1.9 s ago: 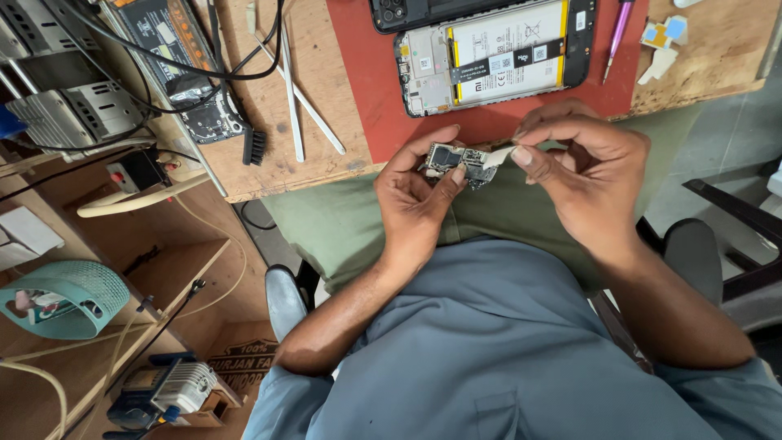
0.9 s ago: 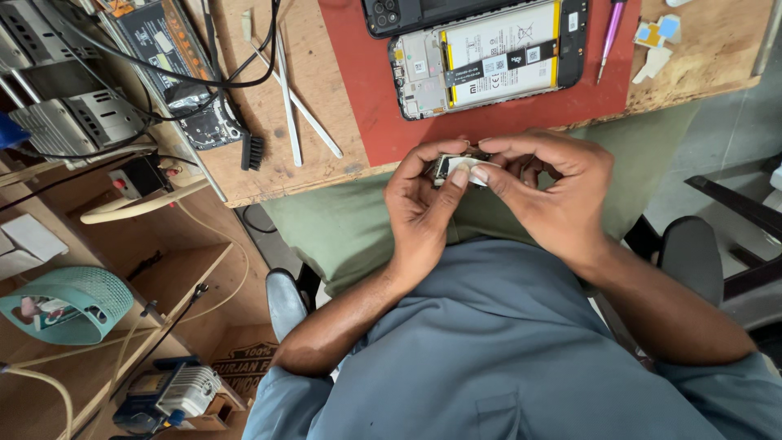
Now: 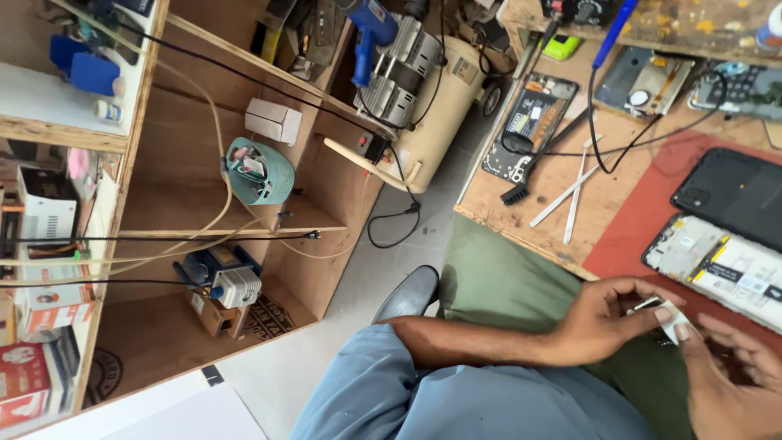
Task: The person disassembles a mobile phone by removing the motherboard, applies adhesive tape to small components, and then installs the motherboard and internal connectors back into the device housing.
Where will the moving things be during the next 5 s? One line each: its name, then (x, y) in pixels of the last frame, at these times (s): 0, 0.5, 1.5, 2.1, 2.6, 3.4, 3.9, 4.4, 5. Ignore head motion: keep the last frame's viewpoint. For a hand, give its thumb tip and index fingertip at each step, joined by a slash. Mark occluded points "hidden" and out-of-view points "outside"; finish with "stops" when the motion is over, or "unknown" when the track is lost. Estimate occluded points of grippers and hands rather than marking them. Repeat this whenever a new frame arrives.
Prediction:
small phone motherboard: (657, 319) (494, 215) (485, 199) (488, 198) (490, 200) (492, 204) stops
strip of white masking tape: (671, 321) (502, 215) (487, 198) (489, 198) (489, 200) stops
left hand: (667, 314)/(669, 309) (503, 218)/(503, 198) (479, 197)/(485, 173) (476, 194)/(488, 173) (475, 195)/(490, 179) (477, 196)/(489, 183) (476, 197)/(488, 183) (472, 196)/(485, 182) (477, 198)/(491, 183)
right hand: (687, 335)/(702, 331) (526, 222)/(539, 203) (498, 201)/(520, 173) (499, 202)/(520, 175) (501, 199)/(522, 171) (501, 198)/(523, 165) (500, 199)/(522, 163) (515, 193)/(539, 161) (508, 197)/(507, 183)

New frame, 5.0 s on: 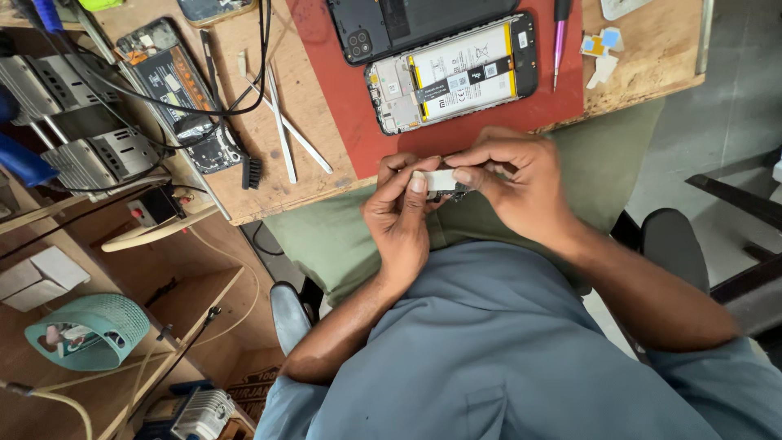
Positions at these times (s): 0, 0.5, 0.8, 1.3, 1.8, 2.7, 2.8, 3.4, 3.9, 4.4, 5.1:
small phone motherboard: (442, 185) (443, 182) (434, 168) (453, 169) (458, 170) (448, 165) (450, 163) (444, 162) (466, 147) (435, 105) (417, 107)
strip of white masking tape: (439, 181) (439, 174) (433, 160) (461, 167) (466, 166) (457, 177) (458, 173) (457, 168) (474, 155) (443, 110) (426, 117)
left hand: (421, 177)/(435, 160) (427, 168)/(426, 143) (445, 173)/(434, 168) (454, 185)/(444, 176) (457, 187)/(442, 177) (446, 179)/(436, 179) (441, 175)/(436, 176) (443, 176)/(437, 178) (401, 160)/(411, 140) (380, 165)/(366, 121) (377, 131)/(369, 103)
right hand: (454, 171)/(451, 158) (463, 171)/(451, 159) (463, 173)/(455, 157) (469, 170)/(472, 157) (465, 171)/(469, 155) (470, 169)/(475, 113) (472, 164)/(477, 110) (500, 142)/(485, 110) (499, 148)/(497, 141) (485, 106)/(471, 106) (473, 116)/(457, 114)

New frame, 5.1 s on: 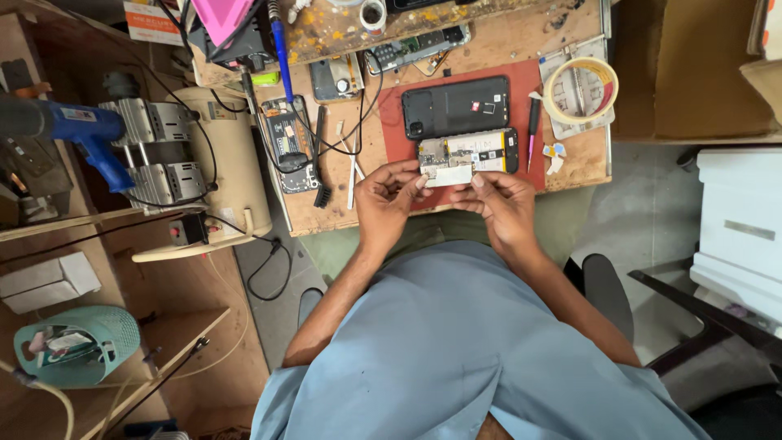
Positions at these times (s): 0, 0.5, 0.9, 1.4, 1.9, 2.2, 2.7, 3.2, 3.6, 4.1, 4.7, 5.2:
small phone motherboard: (446, 170) (429, 170) (431, 186) (438, 185) (473, 159) (468, 162) (400, 192) (391, 192) (403, 185) (403, 185) (398, 186) (395, 197)
open phone housing with battery: (469, 153) (469, 153) (469, 153) (469, 153) (469, 153) (469, 153) (469, 153) (457, 157) (459, 154) (462, 157) (464, 172) (465, 178)
left hand: (421, 179)/(418, 164) (386, 165)/(443, 149) (389, 164)/(450, 162) (389, 166)/(447, 162) (391, 184)/(396, 168) (403, 197)/(397, 176) (396, 204)/(393, 188) (388, 196)/(384, 180) (419, 190)/(402, 163) (429, 190)/(409, 159) (409, 210)/(392, 164) (400, 210)/(383, 194)
right hand: (479, 179)/(468, 178) (430, 207)/(443, 180) (448, 204)/(453, 156) (450, 201)/(463, 154) (483, 178)/(500, 131) (478, 181)/(487, 142) (456, 188)/(456, 145) (480, 185)/(485, 136) (478, 183)/(488, 137) (481, 184)/(494, 131) (475, 198)/(493, 160) (484, 194)/(486, 183)

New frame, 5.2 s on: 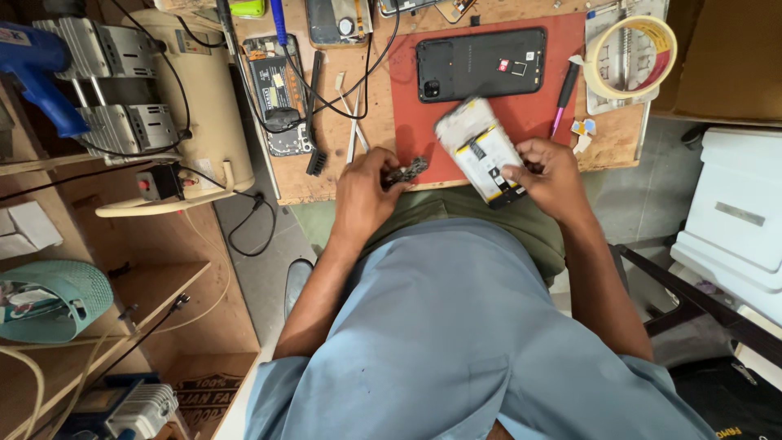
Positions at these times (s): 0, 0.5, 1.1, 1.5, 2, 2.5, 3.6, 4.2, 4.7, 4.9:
small phone motherboard: (407, 171) (446, 158) (484, 163) (506, 160) (519, 160) (474, 151) (461, 155) (458, 154) stops
open phone housing with battery: (483, 152) (456, 157) (448, 185) (451, 187) stops
left hand: (408, 183)/(391, 164) (428, 163)/(425, 160) (458, 183)/(447, 153) (437, 155)/(448, 143) (456, 170)/(457, 155) (465, 198)/(459, 157) (465, 197)/(457, 161) (462, 195)/(456, 158) (453, 176)/(458, 157) (445, 166)/(457, 161)
right hand: (501, 170)/(505, 158) (466, 186)/(469, 169) (512, 162)/(511, 161) (532, 154)/(521, 150) (538, 163)/(529, 158) (497, 156)/(499, 148) (481, 159)/(496, 170) (474, 156)/(496, 170) (475, 157)/(490, 146) (472, 160)/(473, 142)

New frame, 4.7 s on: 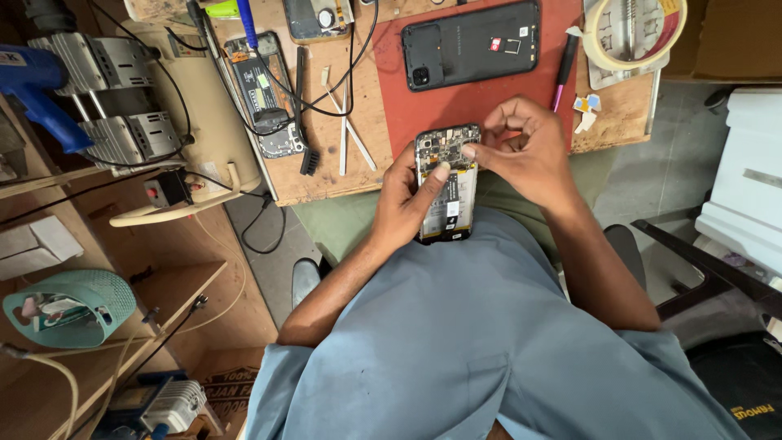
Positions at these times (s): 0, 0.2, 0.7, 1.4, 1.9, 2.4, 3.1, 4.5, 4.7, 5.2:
small phone motherboard: (447, 149) (444, 150) (445, 152) (447, 152) (452, 150) (453, 164) (443, 171) (441, 183) (438, 186) (450, 181)
open phone housing with battery: (446, 183) (445, 185) (445, 188) (445, 188) (447, 203) (447, 219) (435, 219) (436, 222) (435, 224) (441, 222)
left hand: (446, 169)/(451, 148) (437, 159)/(450, 152) (438, 166)/(447, 160) (444, 176)/(448, 157) (434, 161)/(452, 160) (454, 211)/(455, 172) (445, 214)/(439, 171) (447, 198)/(449, 187) (445, 201)/(448, 191) (451, 217)/(442, 182)
right hand: (469, 147)/(485, 134) (466, 150)/(467, 131) (467, 155)/(464, 133) (463, 154)/(466, 136) (474, 156)/(469, 112) (475, 167)/(468, 126) (456, 183)/(446, 140) (475, 191)/(465, 159) (472, 193)/(462, 166) (479, 184)/(469, 158)

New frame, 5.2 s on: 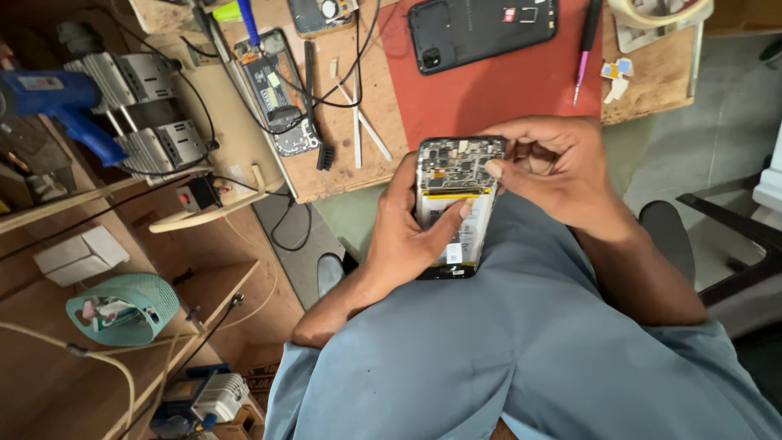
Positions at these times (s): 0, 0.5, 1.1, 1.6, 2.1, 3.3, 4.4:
small phone motherboard: (461, 164) (460, 168) (459, 171) (457, 150) (458, 158) (474, 178) (469, 185)
left hand: (464, 202)/(453, 165) (457, 212)/(452, 177) (443, 182)/(451, 176) (436, 162)/(457, 155) (440, 175)/(451, 169) (454, 193)/(456, 186) (453, 199)/(453, 179)
right hand: (493, 164)/(480, 136) (493, 166)/(481, 140) (492, 171)/(481, 142) (482, 152)/(481, 71) (486, 160)/(475, 123) (468, 171)/(475, 159) (484, 169)/(477, 159)

